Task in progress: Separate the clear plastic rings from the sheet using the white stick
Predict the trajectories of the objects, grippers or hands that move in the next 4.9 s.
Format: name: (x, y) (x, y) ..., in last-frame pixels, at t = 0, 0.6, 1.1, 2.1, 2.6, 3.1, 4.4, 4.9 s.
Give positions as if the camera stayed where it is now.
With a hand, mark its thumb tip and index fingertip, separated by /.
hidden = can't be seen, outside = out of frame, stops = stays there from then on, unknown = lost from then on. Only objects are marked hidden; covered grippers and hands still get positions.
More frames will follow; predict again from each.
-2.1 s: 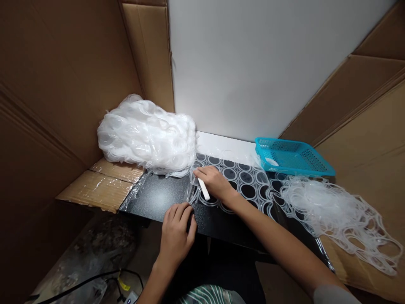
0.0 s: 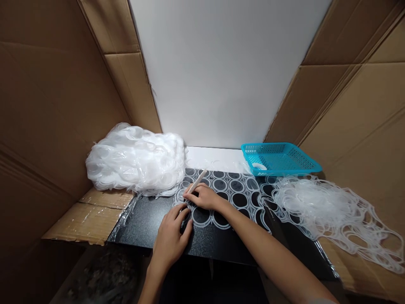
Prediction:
white stick: (196, 183) (193, 194) (198, 169) (198, 177) (201, 180) (204, 173) (203, 173) (200, 178)
right hand: (184, 196)/(182, 199) (187, 189)/(182, 187) (189, 171)/(185, 171) (188, 182)/(184, 183) (189, 184)/(189, 184) (189, 181)/(192, 184) (189, 181)/(190, 185) (188, 184)/(186, 186)

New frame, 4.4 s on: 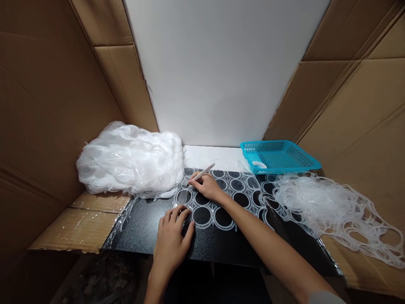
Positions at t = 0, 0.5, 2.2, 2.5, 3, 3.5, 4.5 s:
white stick: (202, 173) (200, 178) hidden (222, 170) (220, 171) (216, 173) hidden
left hand: (190, 221)/(193, 212) (191, 216)/(194, 211) (195, 208)/(193, 196) (195, 210)/(194, 195) (197, 211)/(194, 196) (216, 215)/(211, 197) (212, 213)/(211, 198)

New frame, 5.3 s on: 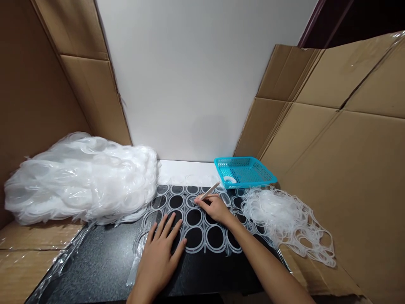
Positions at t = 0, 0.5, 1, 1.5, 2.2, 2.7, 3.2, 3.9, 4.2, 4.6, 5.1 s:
white stick: (208, 192) (210, 192) (213, 205) (202, 190) (225, 201) (229, 190) (226, 204) (276, 185) (284, 195) (254, 183) (251, 175)
left hand: (183, 240)/(183, 220) (183, 241)/(183, 221) (213, 239)/(204, 215) (213, 241)/(203, 217) (210, 239)/(201, 218) (214, 246)/(214, 225) (212, 249)/(217, 226) (214, 253)/(215, 227) (210, 241)/(200, 223) (202, 238)/(194, 224) (202, 237)/(194, 223)
right hand: (196, 201)/(194, 203) (197, 201)/(195, 204) (197, 208)/(192, 207) (195, 188)/(190, 191) (213, 201)/(209, 202) (215, 200)/(213, 202) (214, 204)/(208, 204) (255, 181)/(251, 182) (256, 198)/(251, 200) (251, 191)/(249, 197) (246, 190)/(242, 195)

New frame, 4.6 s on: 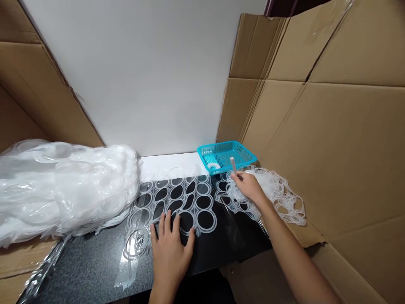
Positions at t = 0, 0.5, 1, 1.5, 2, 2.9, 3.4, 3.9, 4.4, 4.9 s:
white stick: (234, 167) (228, 161) (214, 174) (217, 185) (210, 187) (217, 179) (217, 179) (218, 179) (215, 187) (221, 176)
left hand: (188, 228)/(180, 217) (188, 227)/(179, 216) (179, 223)/(172, 212) (219, 226)/(212, 206) (221, 229)/(211, 209) (219, 218)/(209, 201) (219, 217)/(209, 202) (218, 217)/(209, 201) (219, 213)/(210, 198) (218, 223)/(213, 212)
right hand: (232, 175)/(231, 180) (224, 176)/(222, 181) (202, 189)/(203, 188) (203, 192)/(205, 193) (199, 188)/(196, 190) (203, 190)/(204, 191) (204, 189)/(204, 191) (204, 189)/(204, 190) (204, 190)/(198, 190) (212, 173)/(206, 173)

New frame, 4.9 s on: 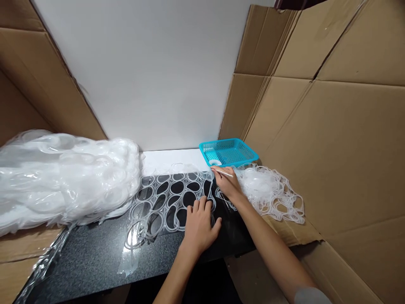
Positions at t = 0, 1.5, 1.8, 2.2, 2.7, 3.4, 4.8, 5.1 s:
white stick: (223, 173) (152, 175) (152, 176) (128, 181) (204, 173) (206, 176) (198, 180) (193, 168)
clear plastic ring sheet: (173, 203) (176, 214) (176, 213) (154, 226) (153, 222) (156, 224) stops
left hand: (218, 218)/(213, 207) (133, 218)/(132, 229) (138, 219)/(134, 216) (83, 245)/(75, 247) (174, 246)/(175, 231) (207, 213)/(200, 196) stops
right hand: (214, 169)/(208, 169) (149, 172)/(147, 166) (149, 172)/(145, 172) (123, 171)/(116, 170) (191, 175)/(185, 179) (192, 185)/(193, 186) (190, 177)/(185, 176) (189, 166)/(184, 165)

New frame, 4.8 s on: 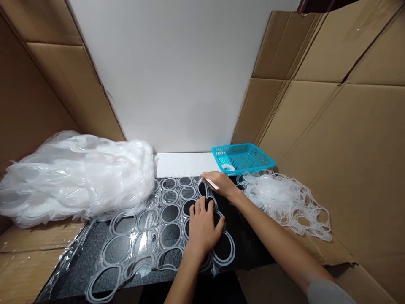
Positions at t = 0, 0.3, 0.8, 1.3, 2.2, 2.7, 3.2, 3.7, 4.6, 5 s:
white stick: (211, 182) (206, 170) (206, 172) (214, 174) (216, 174) (216, 172) (216, 171) (208, 174) (281, 185) (219, 171)
left hand: (220, 216)/(213, 202) (220, 216)/(213, 202) (220, 217)/(213, 203) (220, 219)/(209, 200) (221, 222)/(212, 202) (220, 221)/(212, 203) (218, 199)/(209, 187) (218, 202)/(211, 188) (209, 224)/(210, 214) (203, 232)/(205, 217)
right hand: (203, 179)/(197, 178) (202, 168)/(197, 167) (196, 170)/(193, 172) (204, 176)/(200, 179) (203, 180)/(200, 183) unknown

